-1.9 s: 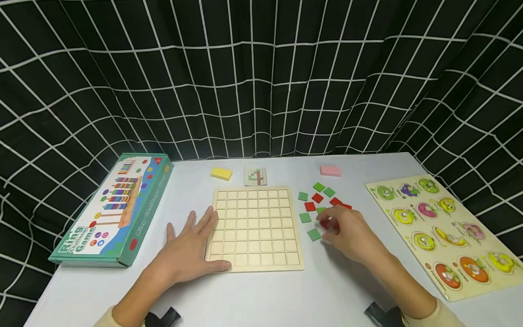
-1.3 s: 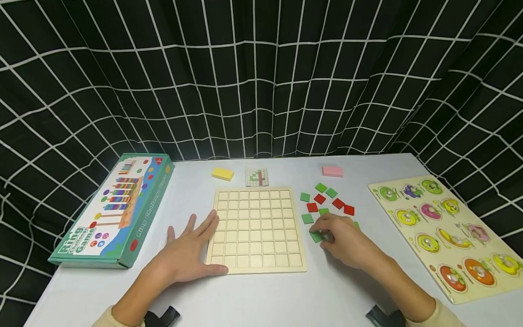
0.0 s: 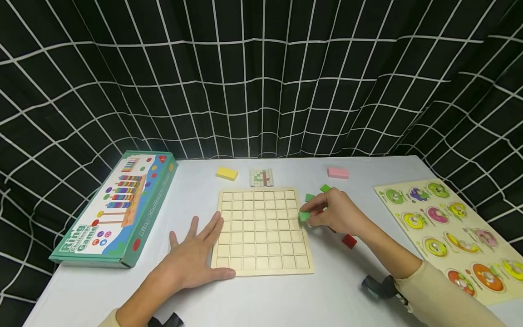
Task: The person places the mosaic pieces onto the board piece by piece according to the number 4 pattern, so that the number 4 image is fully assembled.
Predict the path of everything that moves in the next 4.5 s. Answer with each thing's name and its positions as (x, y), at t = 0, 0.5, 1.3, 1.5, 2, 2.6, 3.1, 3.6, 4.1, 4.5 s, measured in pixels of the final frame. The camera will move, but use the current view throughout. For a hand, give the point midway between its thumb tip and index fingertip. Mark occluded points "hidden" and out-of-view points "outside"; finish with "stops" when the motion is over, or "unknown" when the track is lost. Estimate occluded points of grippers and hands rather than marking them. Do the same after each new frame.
green square mosaic tile: (304, 216) (290, 199) (270, 194) stops
right hand: (311, 218) (296, 201) (277, 195) (276, 195) (275, 195) (276, 195) (283, 189) (296, 193) (310, 202) (315, 210)

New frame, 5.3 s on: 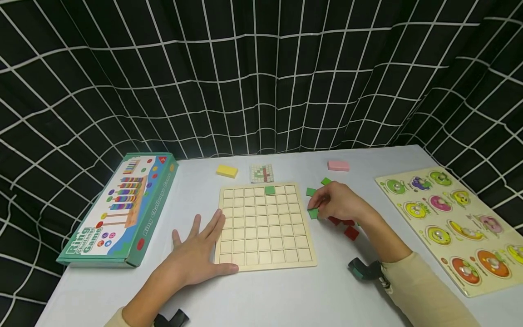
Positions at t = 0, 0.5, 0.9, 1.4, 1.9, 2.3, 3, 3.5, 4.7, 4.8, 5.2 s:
green square mosaic tile: (314, 213) (314, 213) (313, 214) (313, 212) (311, 210) (306, 206) (287, 199) (273, 196) (259, 199) stops
right hand: (322, 213) (322, 215) (321, 215) (320, 213) (319, 211) (312, 207) (294, 200) (281, 197) (268, 199) stops

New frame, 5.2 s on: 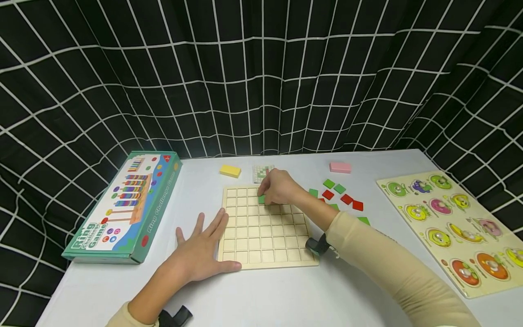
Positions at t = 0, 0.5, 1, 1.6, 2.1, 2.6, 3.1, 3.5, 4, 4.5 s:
right hand: (270, 199) (271, 200) (271, 199) (281, 193) (296, 187) (314, 188) (328, 195) (332, 199) (339, 206) (339, 207)

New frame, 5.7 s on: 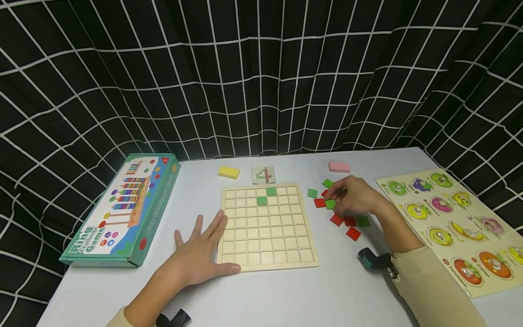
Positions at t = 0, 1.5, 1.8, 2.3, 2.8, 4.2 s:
bright green square mosaic tile: (330, 204) (321, 199) (316, 200) (306, 205) (289, 205) (253, 208)
right hand: (336, 206) (327, 200) (321, 202) (310, 205) (294, 206) (260, 209)

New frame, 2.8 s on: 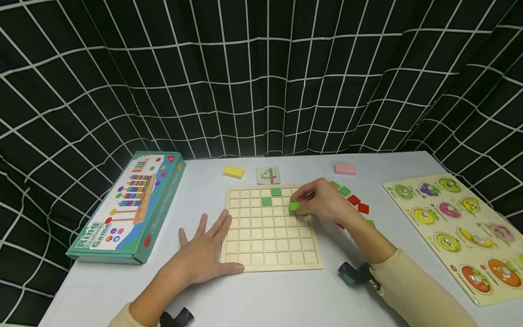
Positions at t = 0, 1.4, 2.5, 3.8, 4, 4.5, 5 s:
bright green square mosaic tile: (294, 206) (258, 208) stops
right hand: (299, 207) (265, 209) (263, 212) (290, 191) (300, 186) (316, 182) (321, 184)

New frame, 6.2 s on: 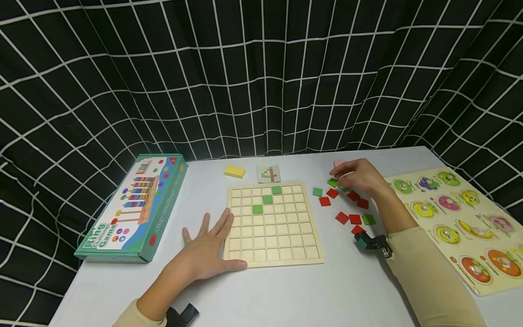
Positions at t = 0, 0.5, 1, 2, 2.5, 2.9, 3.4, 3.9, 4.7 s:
bright green square mosaic tile: (333, 183) (333, 183) (331, 181) (331, 181) (326, 180) (316, 183) (299, 190) (280, 199) (257, 210)
right hand: (339, 179) (339, 179) (337, 182) (336, 182) (332, 180) (323, 182) (307, 191) (288, 199) (265, 213)

